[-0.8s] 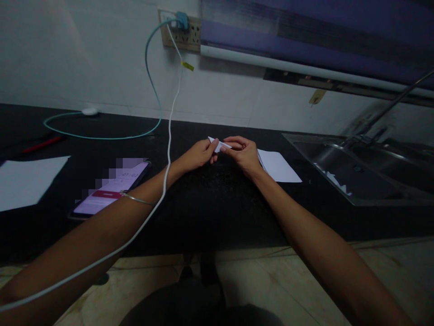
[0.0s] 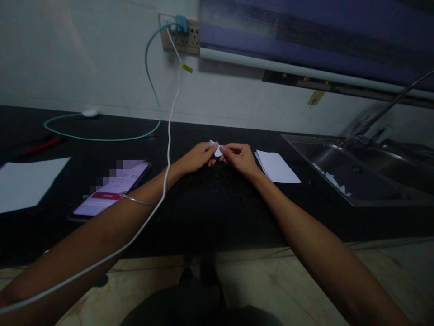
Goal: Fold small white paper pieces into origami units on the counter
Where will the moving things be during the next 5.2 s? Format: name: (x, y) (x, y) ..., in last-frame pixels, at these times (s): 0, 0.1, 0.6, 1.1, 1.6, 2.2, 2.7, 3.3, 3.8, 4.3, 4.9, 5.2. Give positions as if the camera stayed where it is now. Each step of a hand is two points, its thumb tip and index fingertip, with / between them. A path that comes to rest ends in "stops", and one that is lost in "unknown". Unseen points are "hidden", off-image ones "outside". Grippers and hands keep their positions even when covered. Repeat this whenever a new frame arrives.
small white origami boat: (217, 149) (218, 150) (218, 147) (216, 156) (216, 152) (215, 152) (218, 147) (216, 149) (216, 155) (220, 152) (219, 150) (223, 142)
left hand: (222, 143)/(218, 160) (219, 139)/(217, 161) (217, 137)/(213, 158) (220, 150)/(216, 157) (227, 157)/(229, 157) (222, 159)/(225, 157) (218, 149)/(217, 146) (220, 139)/(224, 156) (227, 156)/(224, 166) (224, 148)/(218, 161) (223, 145)/(218, 156) (223, 137)/(223, 147)
right hand: (220, 147)/(218, 154) (220, 147)/(218, 153) (221, 146)/(218, 149) (214, 154)/(216, 153) (216, 155)/(218, 153) (217, 155)/(219, 152) (221, 148)/(223, 148) (221, 147)/(220, 147) (219, 150)/(218, 153) (221, 145)/(223, 149) (221, 145)/(220, 149) (228, 139)/(226, 140)

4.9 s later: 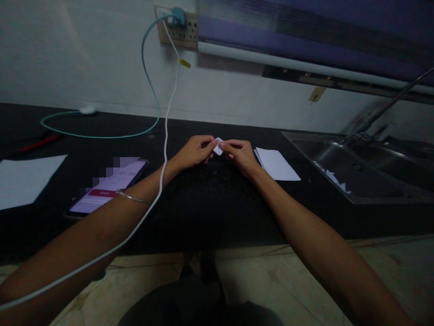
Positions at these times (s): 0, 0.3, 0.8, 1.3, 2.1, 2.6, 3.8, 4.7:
small white origami boat: (218, 147) (222, 139) (222, 135) (218, 136) (218, 138) (217, 139) (226, 158) (223, 159)
left hand: (222, 142)/(217, 153) (222, 134)/(223, 144) (218, 128)/(219, 134) (223, 134)/(221, 148) (222, 137)/(218, 153) (215, 125)/(220, 150) (219, 155)/(224, 155) (219, 152)/(223, 154)
right hand: (220, 142)/(219, 146) (227, 136)/(225, 137) (230, 134)/(231, 136) (227, 134)/(228, 139) (222, 140)/(224, 145) (223, 140)/(225, 146) (229, 146)/(240, 152) (225, 157)/(226, 156)

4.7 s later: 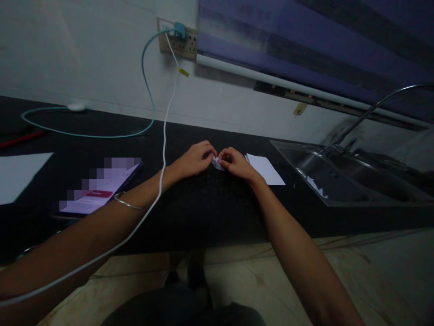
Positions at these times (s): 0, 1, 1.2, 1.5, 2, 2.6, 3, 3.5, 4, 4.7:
small white origami boat: (217, 163) (217, 156) (228, 148) (247, 145) (250, 147) stops
stack of white paper sheets: (266, 170) (266, 170) (266, 170) (266, 170) (266, 170) (266, 179) (276, 190) (279, 193) (280, 195) (287, 195)
left hand: (213, 156)/(216, 159) (216, 155)/(218, 153) (215, 152)/(219, 148) (218, 163)/(218, 165) (218, 164)/(219, 166) (218, 166)/(218, 168) (218, 166)/(218, 169) (218, 166)/(218, 170) (218, 167)/(219, 169) (219, 166)/(221, 167)
right hand: (218, 161)/(219, 160) (218, 158)/(217, 158) (231, 148)/(228, 147) (250, 146)/(247, 145) (256, 145)/(252, 143) (258, 175)/(259, 175) (267, 187)/(264, 186) (277, 193)/(277, 198) (279, 194)/(278, 201) (278, 177)/(280, 184)

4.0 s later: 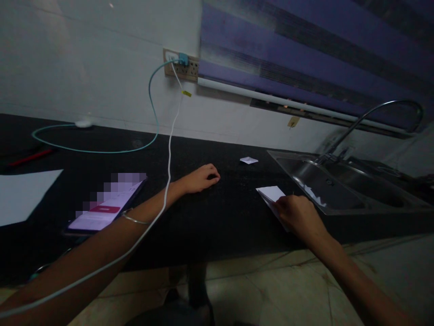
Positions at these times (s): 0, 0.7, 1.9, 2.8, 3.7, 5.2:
small white paper sheet: hidden (280, 201) (220, 169) (212, 158) stops
left hand: (219, 179)/(220, 182) (220, 178)/(222, 180) (210, 149)/(222, 161) (216, 156)/(218, 157) (217, 162)/(217, 165) (217, 165)/(216, 167)
right hand: (278, 204)/(277, 211) (276, 188)/(278, 195) (230, 162)/(227, 159) (227, 152)/(221, 161) (218, 162)/(219, 165) (222, 156)/(221, 166)

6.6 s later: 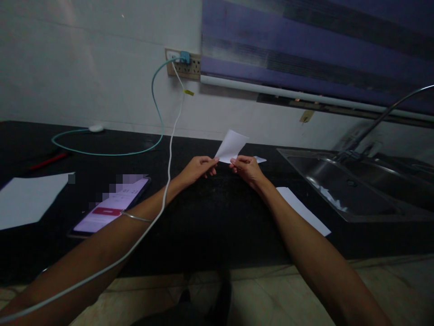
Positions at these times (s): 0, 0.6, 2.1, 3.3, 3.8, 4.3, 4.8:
small white paper sheet: (230, 148) (224, 154) (221, 158) (218, 162) (216, 165) stops
left hand: (219, 161)/(218, 170) (218, 163)/(219, 176) (220, 160)/(212, 176) (217, 155)/(209, 172) (213, 154)/(212, 169) stops
right hand: (230, 161)/(232, 165) (227, 165)/(230, 170) (226, 172)/(229, 177) (225, 175)/(229, 179) (224, 177)/(229, 181) (224, 179)/(229, 182) (226, 173)/(229, 179)

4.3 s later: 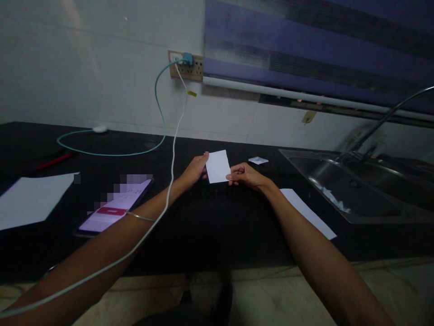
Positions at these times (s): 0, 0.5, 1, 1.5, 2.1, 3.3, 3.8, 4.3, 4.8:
small white paper sheet: (218, 167) (219, 169) (225, 167) (226, 164) (222, 169) (225, 175) (225, 175) (227, 168) (226, 176)
left hand: (212, 152)/(215, 167) (212, 153)/(213, 167) (218, 168)/(220, 168) (212, 153)/(219, 162) (226, 167)/(219, 178) (225, 169)/(220, 177) (224, 165)/(218, 177) (225, 166)/(215, 180) (222, 164)/(216, 176)
right hand: (226, 179)/(231, 182) (228, 174)/(231, 180) (228, 167)/(228, 171) (231, 165)/(230, 165) (227, 166)/(225, 165) (226, 169)/(224, 170) (226, 168)/(225, 172) (230, 162)/(229, 167) (227, 168)/(226, 171)

